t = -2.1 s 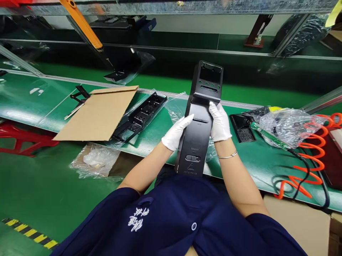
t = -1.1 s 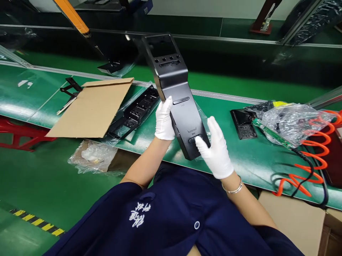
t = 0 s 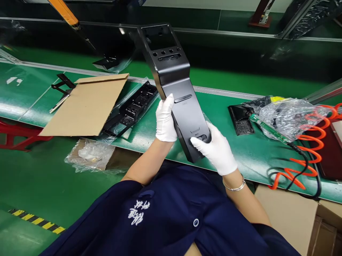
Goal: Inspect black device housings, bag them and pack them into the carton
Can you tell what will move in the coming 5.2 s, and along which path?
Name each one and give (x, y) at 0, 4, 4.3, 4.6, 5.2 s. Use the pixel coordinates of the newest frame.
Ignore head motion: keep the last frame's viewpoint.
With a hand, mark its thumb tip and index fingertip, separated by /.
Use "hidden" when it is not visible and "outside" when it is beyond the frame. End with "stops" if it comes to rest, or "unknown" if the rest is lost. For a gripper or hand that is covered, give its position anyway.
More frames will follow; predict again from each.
black device housing: (179, 96) (195, 84) (198, 83) (178, 97) (170, 93)
left hand: (170, 91)/(174, 91) (207, 108)/(198, 102) (208, 120)/(199, 111) (182, 97)/(181, 98) (173, 94)/(172, 96)

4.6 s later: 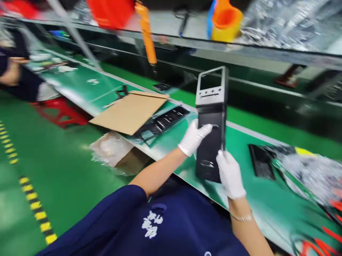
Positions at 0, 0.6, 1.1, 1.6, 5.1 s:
black device housing: (211, 126) (204, 121) (248, 128) (231, 133) hidden
left hand: (216, 127)/(213, 127) (207, 122)/(203, 123) (233, 155)/(227, 143) (222, 138)/(221, 129) unknown

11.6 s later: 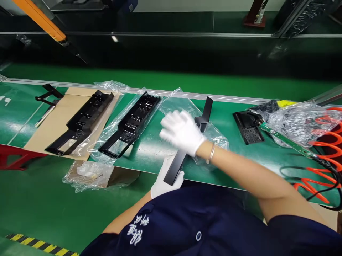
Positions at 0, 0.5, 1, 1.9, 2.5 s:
black device housing: hidden hidden (174, 132) (210, 150) (215, 161)
right hand: (163, 135)/(168, 129) (151, 149)/(157, 140) (227, 93)/(233, 82) unknown

